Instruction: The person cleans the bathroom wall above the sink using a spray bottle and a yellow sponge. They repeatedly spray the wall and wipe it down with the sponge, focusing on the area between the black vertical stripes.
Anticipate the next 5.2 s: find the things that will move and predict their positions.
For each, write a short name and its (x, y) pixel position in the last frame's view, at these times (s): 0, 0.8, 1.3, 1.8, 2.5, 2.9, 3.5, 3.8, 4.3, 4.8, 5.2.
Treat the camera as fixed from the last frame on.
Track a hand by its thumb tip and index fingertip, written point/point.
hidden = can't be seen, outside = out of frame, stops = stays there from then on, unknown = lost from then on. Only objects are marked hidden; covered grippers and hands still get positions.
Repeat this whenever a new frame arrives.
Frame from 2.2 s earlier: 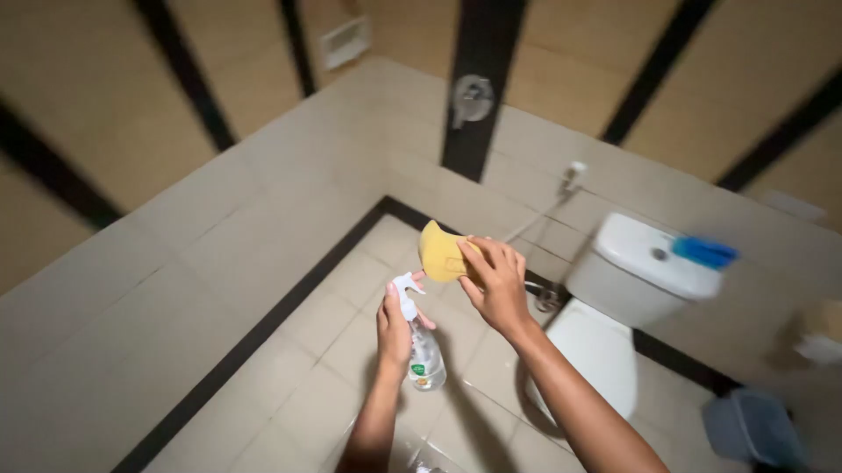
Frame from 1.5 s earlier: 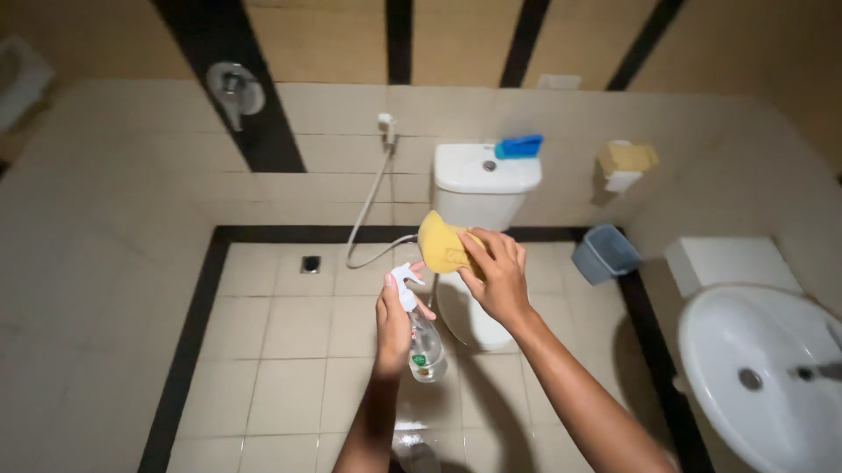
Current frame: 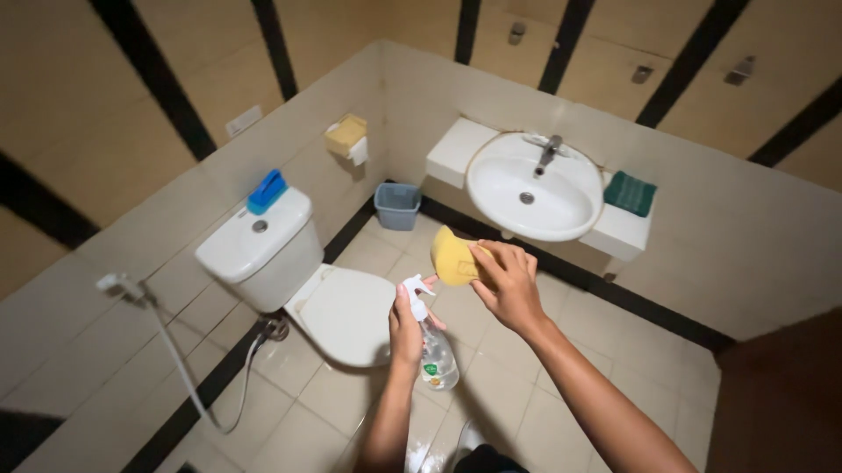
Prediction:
clear spray bottle with white trigger: (432, 339) (543, 226) (590, 186) (605, 137) (612, 102) (615, 113) (630, 96) (649, 77) (667, 46) (670, 37) (652, 43)
yellow sponge: (457, 258) (590, 169) (640, 136) (663, 97) (674, 67) (686, 72) (701, 66) (707, 61) (714, 51) (718, 28) outside
left hand: (398, 287)/(433, 279) (534, 176)/(554, 182) (583, 142)/(608, 151) (603, 104)/(617, 113) (624, 68)/(636, 84) (614, 78)/(625, 99) (627, 67)/(630, 73) (650, 46)/(651, 53) (658, 7)/(679, 15) outside/(680, 11) (639, 3)/(662, 19)
right hand: (474, 286)/(473, 248) (597, 196)/(609, 160) (641, 162)/(659, 128) (661, 122)/(681, 89) (664, 91)/(689, 63) (673, 93)/(700, 67) (690, 88)/(717, 61) (698, 83)/(725, 56) (705, 73)/(732, 43) (711, 53)/(740, 21) outside

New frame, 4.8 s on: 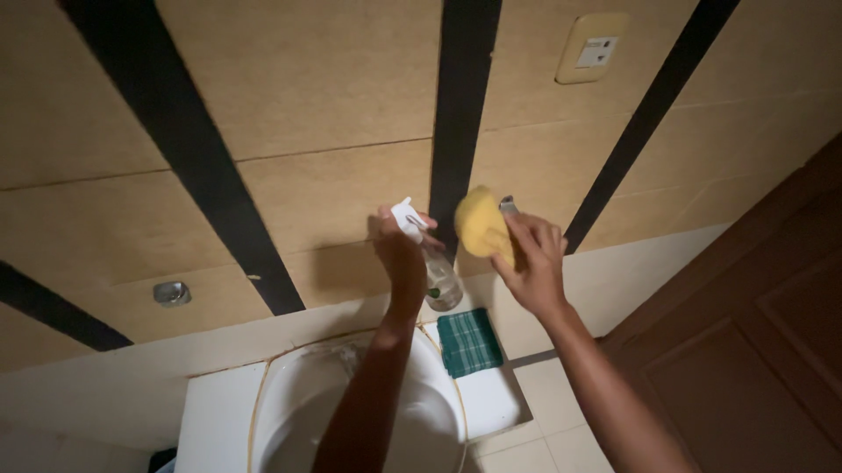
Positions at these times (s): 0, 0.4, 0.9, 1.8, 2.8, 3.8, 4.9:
clear spray bottle with white trigger: (432, 260) (412, 272) (393, 301) (388, 325) (391, 343) (394, 223) (412, 184)
yellow sponge: (483, 225) (440, 117) (421, 252) (410, 222) (409, 283) (427, 47) (445, 125)
left hand: (375, 213)/(417, 213) (353, 225)/(400, 227) (348, 256)/(381, 257) (356, 284)/(383, 285) (364, 307)/(378, 307) (346, 162)/(392, 160) (353, 111)/(401, 117)
right hand: (495, 256)/(507, 214) (464, 158)/(469, 106) (442, 262)/(433, 247) (430, 240)/(423, 218) (425, 290)/(415, 277) (464, 77)/(451, 24) (475, 146)/(462, 112)

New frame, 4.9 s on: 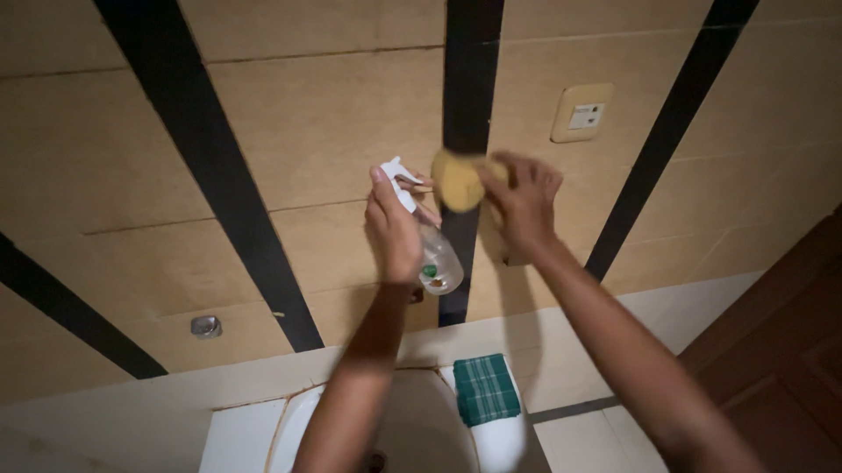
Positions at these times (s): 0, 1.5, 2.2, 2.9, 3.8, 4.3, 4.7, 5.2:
clear spray bottle with white trigger: (426, 236) (394, 203) (420, 198) (403, 236) (384, 277) (379, 276) (381, 296) (373, 304)
yellow sponge: (460, 180) (449, 201) (456, 198) (447, 202) (406, 79) (398, 145) (389, 103) (401, 207)
left hand: (372, 171)/(417, 174) (322, 139)/(363, 127) (354, 125)/(406, 136) (346, 168)/(382, 173) (333, 222)/(363, 215) (338, 231)/(357, 224) (342, 246)/(357, 240) (332, 252)/(349, 244)
right hand: (491, 199)/(476, 169) (475, 221)/(461, 187) (472, 221)/(462, 187) (472, 223)/(459, 188) (448, 112)/(432, 61) (434, 171)/(413, 133) (429, 133)/(408, 85) (432, 226)/(414, 197)

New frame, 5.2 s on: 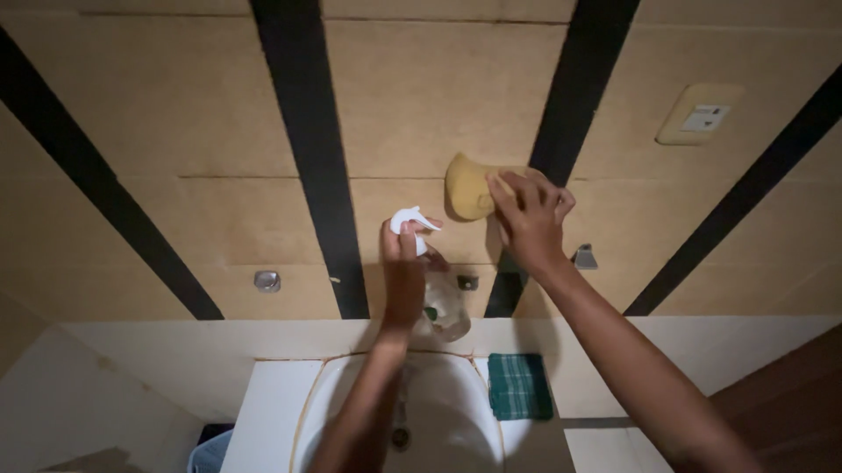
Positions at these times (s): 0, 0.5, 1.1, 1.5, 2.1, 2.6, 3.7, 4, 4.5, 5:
clear spray bottle with white trigger: (434, 281) (435, 293) (436, 296) (435, 318) (434, 335) (420, 337) (388, 346) (386, 348) (388, 360) (419, 360)
yellow sponge: (474, 188) (483, 137) (459, 245) (502, 237) (510, 231) (467, 230) (406, 242) (397, 272) (417, 317) (471, 331)
left hand: (402, 224)/(417, 218) (379, 238)/(426, 237) (395, 237)/(432, 242) (393, 254)/(427, 266) (397, 275)/(428, 293) (390, 279)/(415, 292) (368, 294)/(385, 295) (357, 290)/(382, 302) (363, 299)/(391, 311) (405, 299)/(427, 327)
right hand: (501, 212)/(490, 178) (508, 173)/(505, 130) (480, 271)/(467, 241) (510, 266)/(520, 233) (514, 266)/(529, 229) (483, 255)/(483, 223) (423, 268)/(416, 247) (424, 291)/(407, 264) (433, 339)/(419, 313) (483, 354)/(475, 327)

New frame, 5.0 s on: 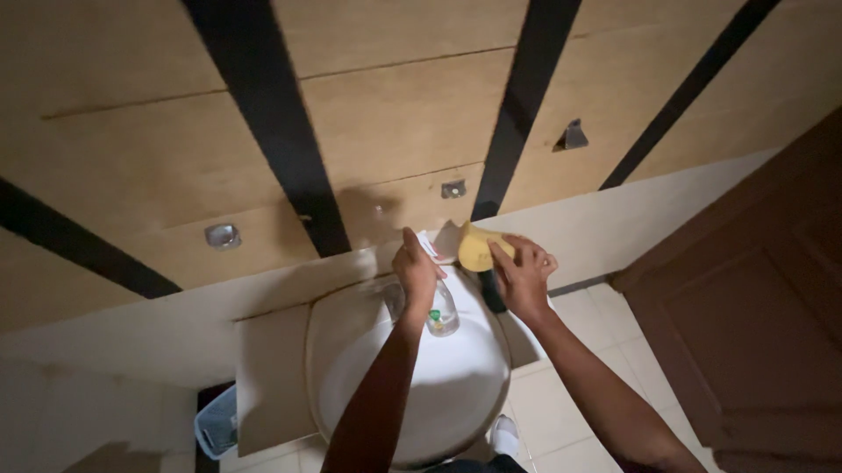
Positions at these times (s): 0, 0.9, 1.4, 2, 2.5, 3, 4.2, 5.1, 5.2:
clear spray bottle with white trigger: (437, 290) (415, 292) (425, 288) (408, 306) (409, 301) (411, 292) (420, 211) (405, 199) (404, 199)
yellow sponge: (482, 248) (453, 205) (447, 209) (431, 230) (428, 226) (444, 125) (441, 156) (400, 36) outside
left hand: (407, 231)/(435, 255) (376, 235)/(411, 254) (389, 237)/(423, 257) (369, 253)/(402, 270) (368, 253)/(399, 258) (364, 239)/(400, 244) (341, 167)/(395, 164) (317, 155)/(374, 149) (313, 150)/(369, 144)
right hand: (498, 267)/(488, 244) (476, 211)/(458, 197) (464, 217)/(452, 200) (451, 240)/(438, 226) (447, 240)/(432, 216) (471, 150)/(464, 116) (473, 174)/(454, 154) (437, 58)/(422, 16) (428, 29)/outside

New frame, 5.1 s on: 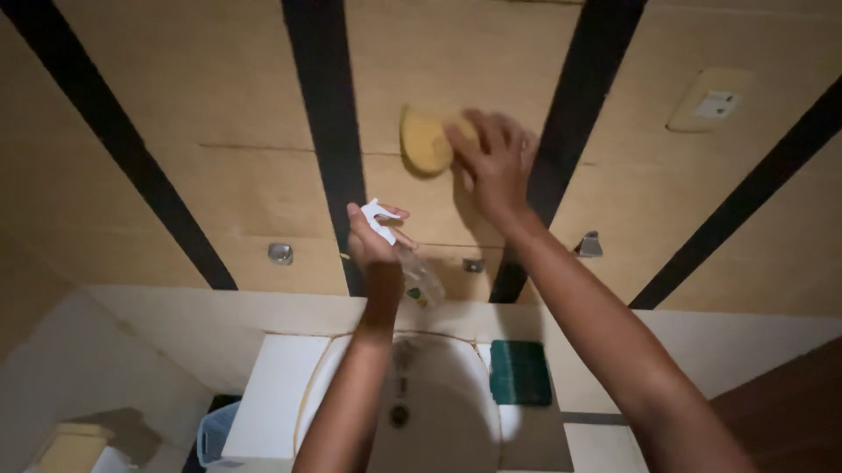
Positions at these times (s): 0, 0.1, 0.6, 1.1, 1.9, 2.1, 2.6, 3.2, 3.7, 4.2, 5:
clear spray bottle with white trigger: (407, 259) (406, 258) (398, 245) (397, 229) (382, 219) (376, 217) (367, 192) (350, 185) (329, 202) (337, 211) (350, 260)
yellow sponge: (432, 142) (425, 109) (418, 202) (425, 207) (455, 38) (416, 41) (392, 165) (384, 168) (370, 25) (366, 186) (380, 244)
left hand: (348, 209)/(394, 215) (346, 205)/(391, 211) (347, 182)/(391, 193) (340, 165)/(391, 181) (315, 150)/(377, 171) (309, 151)/(369, 168) (300, 131)/(355, 150) (270, 112)/(334, 147) (255, 136)/(318, 151) (271, 146)/(328, 161) (305, 202)/(329, 211)
right hand: (458, 161)/(448, 131) (452, 141)/(443, 102) (441, 227)/(429, 199) (445, 233)/(433, 202) (484, 80)/(474, 28) (452, 82)/(437, 30) (409, 191)/(389, 159) (410, 189)/(388, 160) (409, 70)/(388, 23) (390, 209)/(364, 183) (404, 258)/(381, 238)

